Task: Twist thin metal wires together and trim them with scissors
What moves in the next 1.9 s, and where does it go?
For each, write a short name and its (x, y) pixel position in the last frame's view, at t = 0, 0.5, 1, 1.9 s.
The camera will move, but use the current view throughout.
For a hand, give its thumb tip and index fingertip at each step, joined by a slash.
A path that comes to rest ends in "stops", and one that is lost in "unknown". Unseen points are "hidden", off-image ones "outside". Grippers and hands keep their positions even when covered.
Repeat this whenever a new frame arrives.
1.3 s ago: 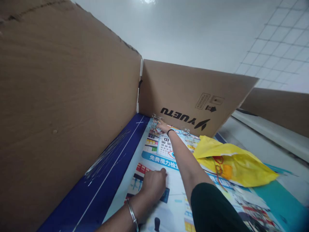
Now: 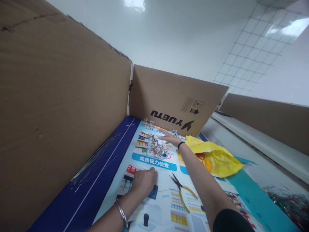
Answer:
right hand: (160, 137)/(159, 130) (153, 146)/(153, 133) (157, 147)/(157, 140) (168, 144)/(168, 135)

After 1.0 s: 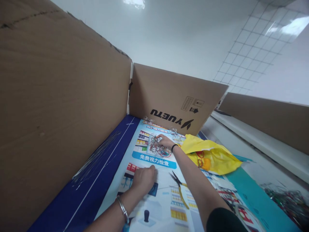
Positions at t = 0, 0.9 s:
right hand: (157, 145)/(157, 138) (168, 142)/(168, 134)

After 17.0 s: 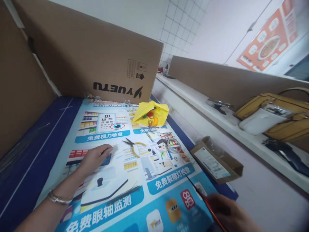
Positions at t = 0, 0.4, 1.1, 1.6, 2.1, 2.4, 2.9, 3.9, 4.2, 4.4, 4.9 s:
yellow-handled needle-nose pliers: (132, 144) (132, 144) (132, 144) (132, 145) (127, 150) (127, 150) (127, 150) (127, 150) (127, 150) (127, 150) (132, 146)
red-handled scissors: (205, 200) (189, 176) (183, 168) stops
thin metal wire strand: (115, 148) (116, 149) (115, 146) (114, 143) (113, 141) (113, 140) (113, 138) (113, 139) (113, 138) (111, 141) (109, 141)
left hand: (111, 150)/(113, 151) (112, 151)/(112, 150) (110, 149)/(112, 148) (107, 144)/(106, 143) (106, 141)/(106, 143) (105, 141)/(105, 143) (105, 141)/(105, 144) (104, 142)/(107, 142) (99, 141)/(101, 142) (98, 141)/(100, 143) (98, 141)/(99, 144)
right hand: (207, 208)/(201, 201) (199, 188)/(191, 177) (141, 150)/(140, 148) (125, 145)/(122, 146) (119, 139)/(118, 140) (120, 138)/(119, 136) (121, 136)/(120, 135) (121, 138)/(121, 137) (128, 134)/(128, 135) (126, 149)/(133, 142) (135, 150)/(135, 146)

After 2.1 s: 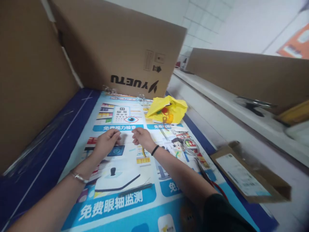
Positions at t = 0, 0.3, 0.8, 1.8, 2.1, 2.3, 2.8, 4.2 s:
yellow-handled needle-nose pliers: (142, 144) (142, 144) (142, 144) (142, 144) (142, 144) (142, 144) (146, 140) (144, 128)
left hand: (120, 133)/(120, 135) (119, 132)/(119, 135) (119, 132)/(119, 135) (119, 133)/(121, 134) (114, 131)/(116, 133) (113, 131)/(115, 134) (113, 131)/(113, 134) (120, 136)/(119, 133)
right hand: (132, 132)/(131, 133) (134, 131)/(133, 129) (135, 129)/(134, 128) (135, 131)/(135, 130) (142, 127)/(141, 128) (139, 143)/(146, 137) (148, 145)/(148, 141) (136, 130)/(136, 130)

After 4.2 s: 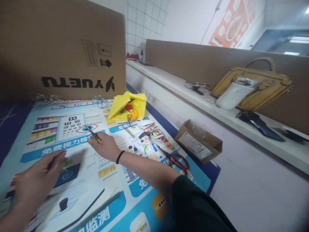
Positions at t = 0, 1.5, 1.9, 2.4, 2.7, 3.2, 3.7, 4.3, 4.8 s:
yellow-handled needle-nose pliers: (95, 136) (68, 144) (70, 143) (77, 140) (73, 142) (77, 141) (85, 137) (86, 139) (100, 125)
thin metal wire strand: (76, 147) (81, 151) (81, 148) (86, 150) (82, 149) (83, 151) (78, 148) (86, 155) (96, 150)
left hand: (64, 156)/(64, 153) (71, 153)/(73, 159) (68, 153)/(74, 153) (77, 156)/(78, 153) (67, 154)/(73, 154) (69, 155)/(74, 157) (52, 152)/(54, 156) (65, 163)/(69, 161) (57, 175)/(71, 169)
right hand: (88, 141)/(90, 141) (90, 143)/(92, 145) (92, 142)/(94, 144) (96, 139)/(98, 141) (94, 141)/(95, 143) (94, 142)/(96, 143) (98, 139)/(99, 137) (97, 140)/(98, 138) (109, 126)/(110, 124)

